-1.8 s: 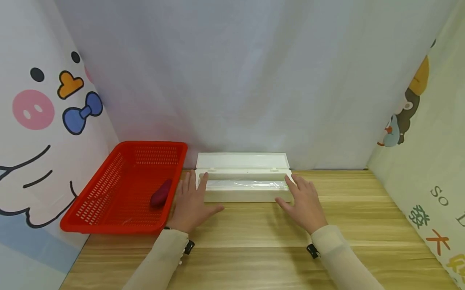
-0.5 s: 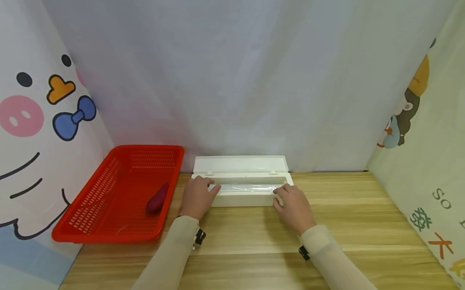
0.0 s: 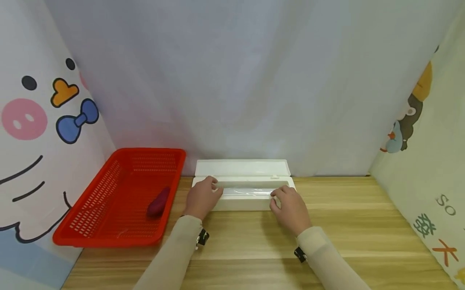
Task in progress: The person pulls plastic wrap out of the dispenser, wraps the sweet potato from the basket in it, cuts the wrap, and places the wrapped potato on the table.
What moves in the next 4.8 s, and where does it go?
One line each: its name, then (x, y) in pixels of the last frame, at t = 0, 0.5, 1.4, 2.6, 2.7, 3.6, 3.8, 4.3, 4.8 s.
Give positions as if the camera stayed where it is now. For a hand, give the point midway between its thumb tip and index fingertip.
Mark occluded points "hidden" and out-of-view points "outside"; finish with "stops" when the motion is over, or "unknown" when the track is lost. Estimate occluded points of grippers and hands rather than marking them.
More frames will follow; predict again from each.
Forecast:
left hand: (217, 183) (212, 182) (215, 184) (211, 183) (212, 183) (217, 183) (215, 181) (208, 190) (208, 195)
right hand: (267, 195) (267, 196) (226, 185) (259, 184) (256, 184) (260, 185) (271, 184) (276, 193) (276, 197)

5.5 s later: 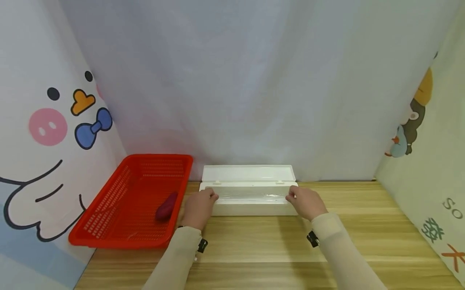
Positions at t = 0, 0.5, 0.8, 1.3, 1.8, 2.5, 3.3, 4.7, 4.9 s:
clear plastic wrap sheet: (251, 198) (252, 199) (253, 199) (252, 200) (253, 200) (253, 194) (254, 188) (255, 183) (255, 182)
left hand: (215, 196) (215, 197) (215, 197) (214, 197) (215, 198) (217, 185) (216, 173) (215, 165) (214, 163)
right hand: (282, 196) (283, 197) (283, 198) (282, 199) (284, 199) (285, 188) (288, 175) (290, 166) (290, 164)

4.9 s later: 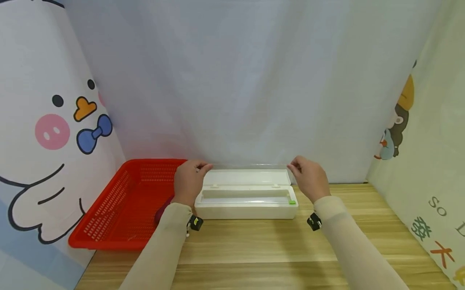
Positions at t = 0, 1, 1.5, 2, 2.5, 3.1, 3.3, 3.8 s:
clear plastic wrap sheet: (250, 184) (249, 181) (249, 180) (250, 178) (250, 177) stops
left hand: (211, 166) (210, 162) (210, 161) (211, 158) (211, 157) (210, 154) stops
right hand: (283, 166) (284, 162) (285, 160) (288, 157) (288, 156) (290, 152) stops

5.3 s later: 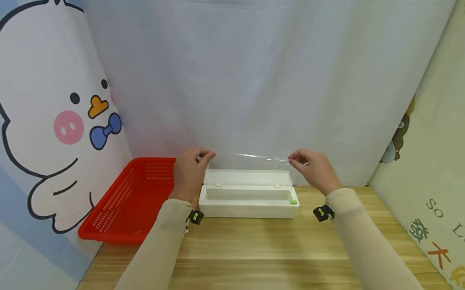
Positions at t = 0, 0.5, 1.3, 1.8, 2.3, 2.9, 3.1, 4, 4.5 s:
clear plastic wrap sheet: (249, 176) (252, 173) (249, 179) (245, 208) (251, 236) (249, 242) stops
left hand: (213, 155) (215, 152) (209, 159) (200, 190) (213, 262) (210, 276) stops
right hand: (284, 160) (289, 155) (288, 168) (274, 222) (289, 260) (285, 266) (285, 268) (284, 273) (283, 278)

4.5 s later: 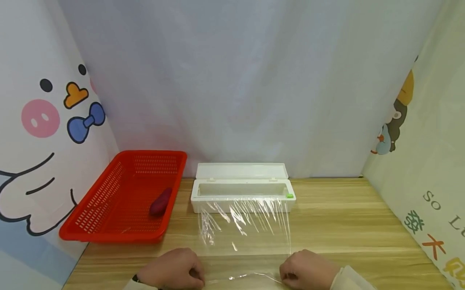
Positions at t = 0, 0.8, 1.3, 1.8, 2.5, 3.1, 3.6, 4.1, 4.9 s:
left hand: (202, 277) (201, 209) (196, 202) (198, 199) (159, 181) (161, 189) (165, 199) stops
right hand: (279, 273) (285, 206) (286, 198) (280, 202) (273, 254) (278, 255) (278, 259) stops

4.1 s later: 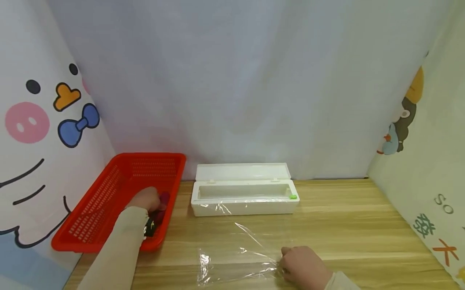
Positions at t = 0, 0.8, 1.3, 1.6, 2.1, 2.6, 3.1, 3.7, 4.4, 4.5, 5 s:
clear plastic wrap sheet: (243, 245) (244, 244) (244, 244) (244, 244) (244, 244) (245, 243) (246, 244) (249, 247) (251, 249) (251, 250) (251, 254)
purple sweet potato: (161, 205) (162, 204) (162, 205) (162, 205) (151, 163) (187, 196) (225, 213) (254, 229) (259, 234) stops
left hand: (164, 205) (164, 204) (164, 203) (165, 205) (155, 167) (189, 191) (223, 208) (250, 223) (255, 229) stops
right hand: (280, 266) (279, 267) (279, 266) (280, 266) (278, 267) (279, 267) (280, 266) (282, 266) (281, 265) (280, 264) (268, 233)

